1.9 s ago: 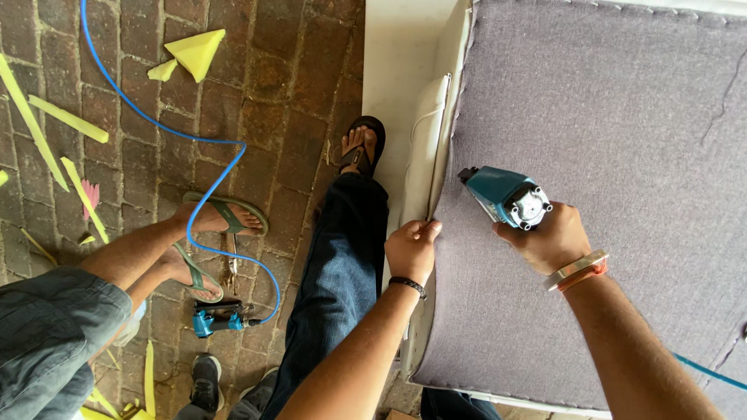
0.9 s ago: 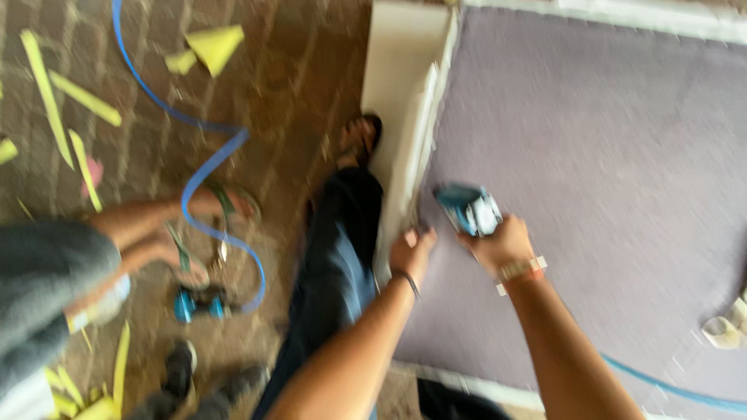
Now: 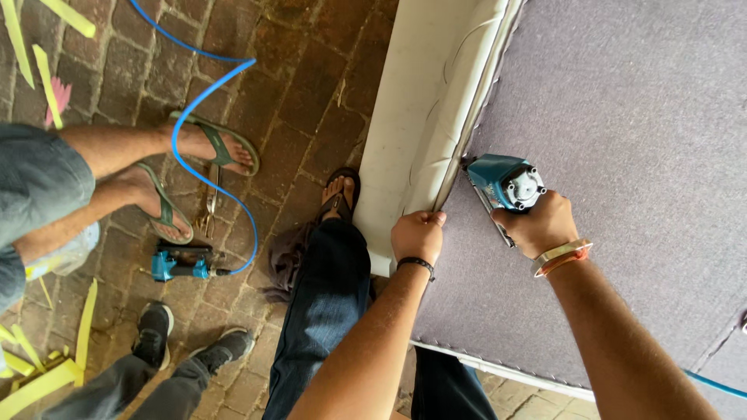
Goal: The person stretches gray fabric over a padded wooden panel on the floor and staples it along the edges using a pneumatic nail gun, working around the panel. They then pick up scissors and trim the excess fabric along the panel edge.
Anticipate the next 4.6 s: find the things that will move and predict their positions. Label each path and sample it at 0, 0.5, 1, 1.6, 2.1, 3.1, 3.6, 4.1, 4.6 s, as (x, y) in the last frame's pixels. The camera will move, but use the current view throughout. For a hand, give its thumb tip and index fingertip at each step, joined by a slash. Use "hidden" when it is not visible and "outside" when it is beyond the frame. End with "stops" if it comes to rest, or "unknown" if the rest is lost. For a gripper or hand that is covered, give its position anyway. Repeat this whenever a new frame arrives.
blue pneumatic staple gun: (507, 186) (496, 217) (497, 236) (501, 239) (501, 242) (471, 269) (486, 276) (478, 283) (462, 285)
left hand: (443, 214)/(437, 219) (461, 243)/(447, 236) (442, 277)/(437, 278) (440, 281)/(437, 279) (419, 281)/(414, 280) (417, 274)/(411, 277) (411, 288)/(414, 286) (424, 302)/(416, 296) (410, 290)/(404, 294)
right hand: (495, 214)/(522, 222) (488, 247)/(508, 245) (488, 266)/(510, 264) (489, 272)/(507, 270) (490, 272)/(506, 269) (478, 296)/(486, 279) (481, 306)/(504, 306) (472, 311)/(491, 306) (466, 312)/(476, 297)

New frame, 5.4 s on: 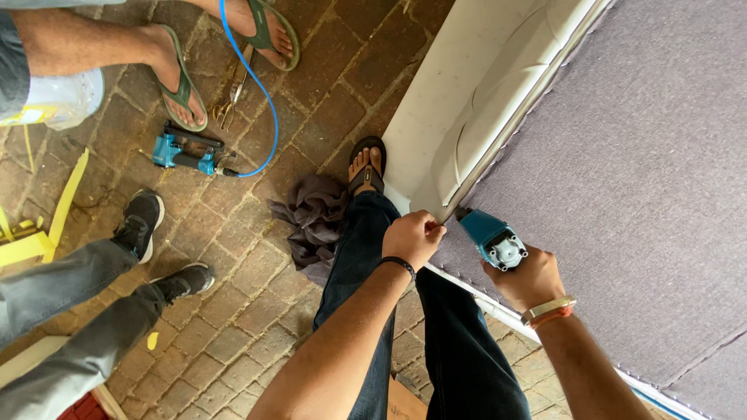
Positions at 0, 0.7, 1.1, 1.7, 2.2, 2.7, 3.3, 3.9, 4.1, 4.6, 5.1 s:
blue pneumatic staple gun: (493, 239) outside outside outside outside outside outside outside hidden hidden hidden
left hand: (442, 229)/(435, 232) outside unknown
right hand: (486, 267)/(503, 264) outside outside outside outside outside outside outside unknown

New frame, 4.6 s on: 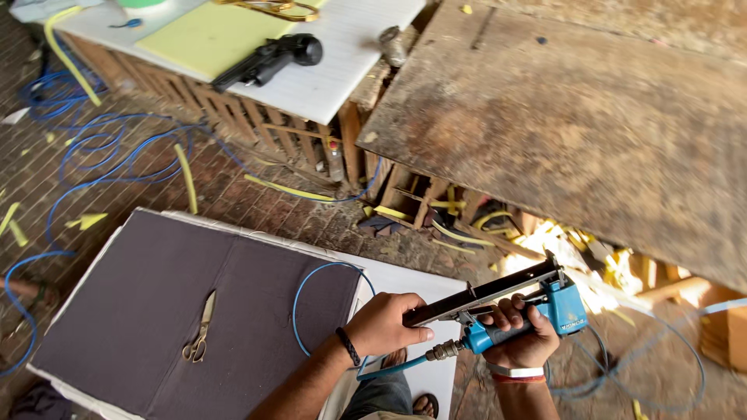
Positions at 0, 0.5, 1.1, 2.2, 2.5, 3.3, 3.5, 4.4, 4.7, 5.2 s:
blue pneumatic staple gun: (525, 315) (501, 168) (406, 60) (238, 35) (212, 32) (197, 54) stops
left hand: (431, 336)/(421, 321) (428, 194)/(418, 190) (358, 94)/(351, 97) (187, 51)/(190, 57) (162, 42)/(166, 49) (124, 5)/(129, 3) outside (161, 4)/(164, 4) outside outside
right hand: (534, 310)/(521, 307) (511, 170)/(502, 174) (413, 66)/(406, 71) (249, 40)/(248, 46) (227, 37)/(226, 43) (196, 54)/(196, 56) stops

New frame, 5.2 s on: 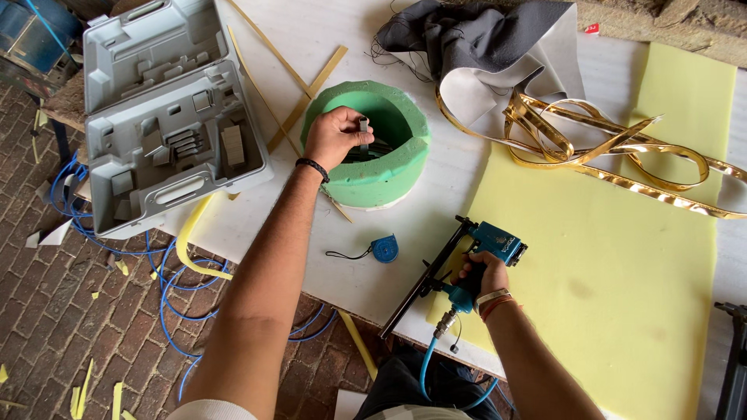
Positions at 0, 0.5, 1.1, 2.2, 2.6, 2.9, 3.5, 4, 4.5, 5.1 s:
blue pneumatic staple gun: (479, 257) (476, 255) (462, 245) outside outside outside outside outside outside outside
strip of metal staples: (363, 132) (359, 127) (348, 142) outside hidden hidden hidden hidden hidden hidden
left hand: (371, 136)/(365, 123) (357, 121)/(354, 114) (328, 129)/(320, 128) outside outside outside outside outside outside outside
right hand: (474, 256)/(466, 257) (471, 254)/(464, 255) (456, 242)/(449, 244) outside outside outside outside outside outside outside

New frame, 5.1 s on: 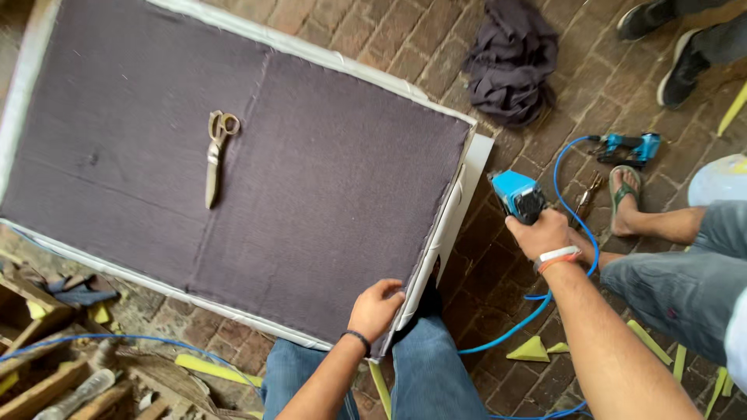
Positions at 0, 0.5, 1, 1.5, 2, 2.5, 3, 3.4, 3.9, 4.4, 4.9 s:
blue pneumatic staple gun: (517, 196) (501, 157) (490, 152) (488, 163) (484, 185) (481, 200) (498, 145) (488, 143) (494, 152) stops
left hand: (402, 296)/(400, 283) (472, 195)/(459, 158) (469, 206)/(463, 167) (471, 215)/(466, 173) (460, 234)/(466, 199) (445, 263)/(455, 230) (461, 183)/(456, 152) (461, 172)/(460, 149) (449, 188)/(452, 168) (459, 145)/(456, 147) (444, 159)/(447, 149)
right hand: (509, 219)/(525, 219) (492, 174)/(500, 179) (486, 167)/(492, 165) (485, 180)/(494, 180) (481, 202)/(490, 198) (480, 217)/(493, 216) (489, 162)/(495, 165) (484, 160)/(486, 162) (483, 168)/(481, 166) stops

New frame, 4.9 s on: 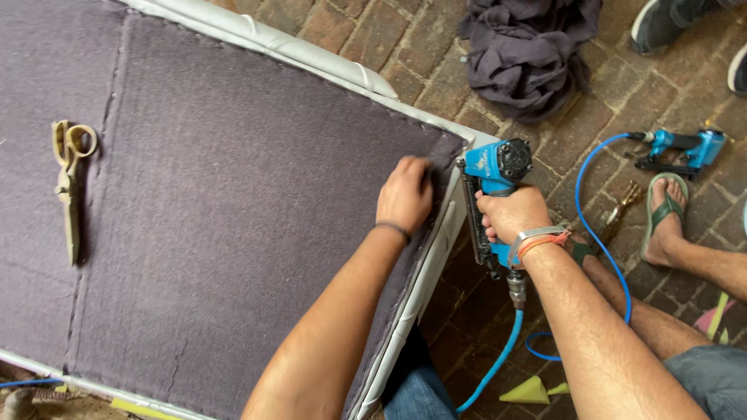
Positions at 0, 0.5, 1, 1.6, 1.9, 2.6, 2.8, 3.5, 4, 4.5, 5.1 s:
blue pneumatic staple gun: (496, 177) (494, 161) (368, 295) outside outside outside outside outside outside hidden hidden
left hand: (425, 180)/(430, 165) (339, 291)/(332, 248) (240, 358)/(230, 331) outside/(146, 405) outside/(96, 418) outside outside unknown
right hand: (477, 198)/(477, 204) (479, 184)/(484, 196) (361, 321)/(370, 314) outside outside outside outside outside outside unknown

